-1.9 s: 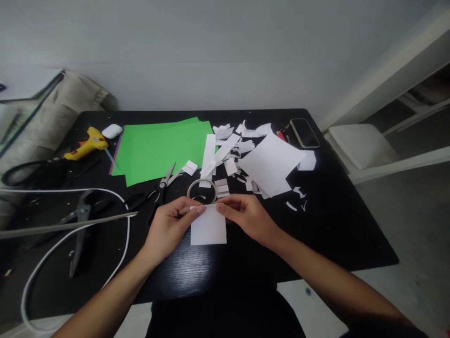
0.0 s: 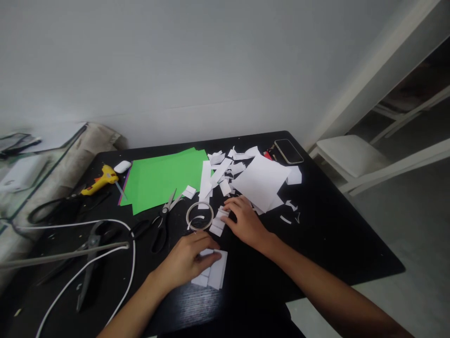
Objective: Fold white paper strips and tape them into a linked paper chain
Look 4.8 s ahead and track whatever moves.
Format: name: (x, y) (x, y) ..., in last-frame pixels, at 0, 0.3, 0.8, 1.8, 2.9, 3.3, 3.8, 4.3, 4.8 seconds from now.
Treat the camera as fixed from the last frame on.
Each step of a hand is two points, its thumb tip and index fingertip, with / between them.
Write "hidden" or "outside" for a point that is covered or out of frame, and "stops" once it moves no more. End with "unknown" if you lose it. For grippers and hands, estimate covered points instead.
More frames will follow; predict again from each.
accordion-folded white paper strip: (219, 222) (221, 219) (217, 213) (211, 215) (215, 216) (214, 218) (214, 218) (215, 220) (212, 216)
left hand: (218, 253)/(221, 251) (212, 243)/(212, 235) (216, 224)/(212, 208) (206, 221)/(209, 213) (210, 223)/(210, 216) (210, 222)/(208, 223) (211, 223)/(209, 223) (208, 223)/(209, 222) (209, 222)/(206, 219)
right hand: (222, 216)/(220, 212) (225, 206)/(226, 208) (226, 199)/(230, 204) (224, 209)/(219, 203) (219, 221)/(220, 209) (217, 219)/(222, 215) (217, 220)/(220, 212) (218, 223)/(223, 217) (220, 213)/(219, 208)

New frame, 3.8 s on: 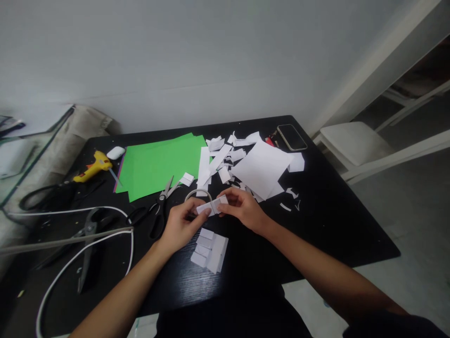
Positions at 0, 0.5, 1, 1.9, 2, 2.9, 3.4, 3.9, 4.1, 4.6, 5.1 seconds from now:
left hand: (209, 210)/(207, 210) (206, 210)/(207, 209) (207, 209)/(204, 206) (211, 211)/(206, 197) (211, 211)/(207, 197) (209, 212)/(208, 198) (213, 217)/(209, 202) (210, 213)/(207, 214) (212, 215)/(211, 212) (211, 213)/(214, 212) (212, 213)/(214, 216)
right hand: (216, 207)/(219, 200) (216, 210)/(222, 204) (218, 201)/(217, 196) (222, 199)/(218, 190) (221, 199)/(218, 190) (221, 200)/(220, 193) (219, 205)/(222, 199) (215, 210)/(220, 195) (213, 215)/(222, 203) (216, 212)/(214, 213) (215, 212)/(213, 213)

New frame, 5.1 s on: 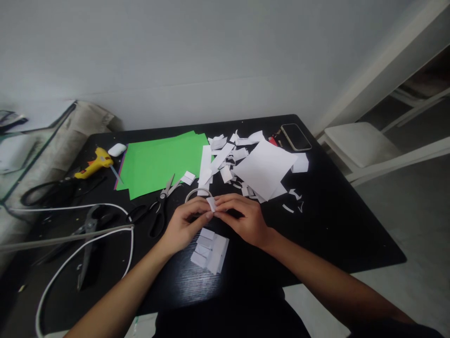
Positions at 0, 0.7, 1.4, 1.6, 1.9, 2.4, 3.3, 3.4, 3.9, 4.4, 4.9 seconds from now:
left hand: (213, 213)/(215, 216) (214, 213)/(212, 220) (213, 213)/(212, 218) (214, 213)/(212, 220) (214, 215)/(212, 221) (214, 215)/(212, 221) (212, 216)/(210, 222) (212, 216)/(210, 223) (210, 215)/(210, 221) (217, 217)/(209, 216) (215, 216)/(211, 207)
right hand: (216, 213)/(214, 214) (219, 212)/(214, 213) (218, 212)/(215, 212) (219, 212)/(215, 214) (220, 212)/(215, 215) (219, 212)/(216, 216) (220, 213)/(217, 216) (220, 213)/(218, 216) (221, 210)/(220, 213) (218, 209)/(216, 209) (219, 207)/(219, 205)

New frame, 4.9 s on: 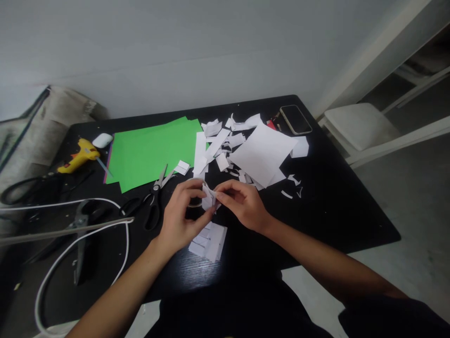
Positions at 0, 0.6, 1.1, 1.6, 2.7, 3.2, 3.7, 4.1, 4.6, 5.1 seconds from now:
accordion-folded white paper strip: (208, 197) (207, 196) (205, 193) (204, 192) (202, 196) stops
left hand: (212, 206)/(206, 197) (209, 206)/(210, 202) (205, 199)/(208, 200) (203, 199)/(208, 202) (206, 200)/(208, 203) (207, 202)/(209, 201) (210, 204)/(211, 206) stops
right hand: (215, 196)/(215, 195) (211, 202)/(212, 196) (210, 203)/(211, 200) (211, 202)/(211, 201) (211, 202)/(211, 199) (216, 201)/(209, 202) (215, 201)/(214, 206) (216, 202)/(216, 206) stops

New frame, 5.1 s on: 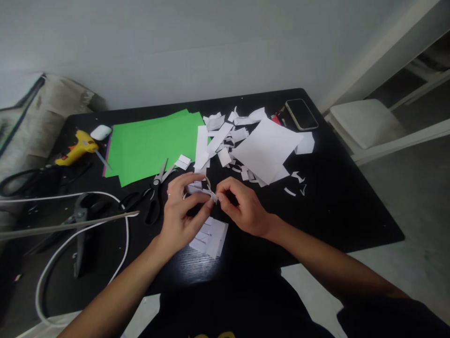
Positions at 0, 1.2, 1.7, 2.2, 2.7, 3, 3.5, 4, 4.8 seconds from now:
accordion-folded white paper strip: (201, 191) (202, 190) (203, 190) (206, 195) (209, 195) (211, 195) (211, 195) (204, 192) (204, 185)
left hand: (209, 200)/(211, 202) (208, 200)/(210, 202) (207, 200)/(209, 201) (206, 197)/(203, 196) (210, 201)/(207, 202) (209, 201)/(207, 203) (209, 202)/(207, 204) (207, 201)/(203, 204) (210, 200)/(210, 204)

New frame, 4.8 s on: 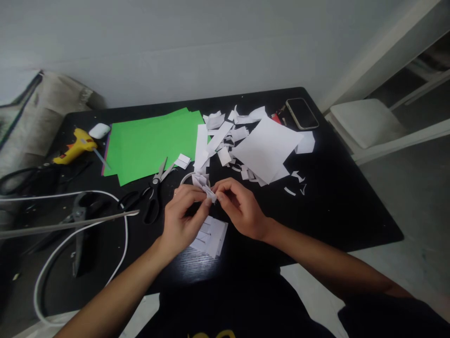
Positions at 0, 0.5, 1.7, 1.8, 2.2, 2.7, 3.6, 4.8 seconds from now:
right hand: (218, 195)/(217, 197) (212, 201)/(213, 195) (216, 200)/(208, 198) (216, 200)/(207, 197) (217, 198)/(208, 196) (215, 199)/(210, 199) (217, 198)/(215, 202) (217, 195)/(217, 199)

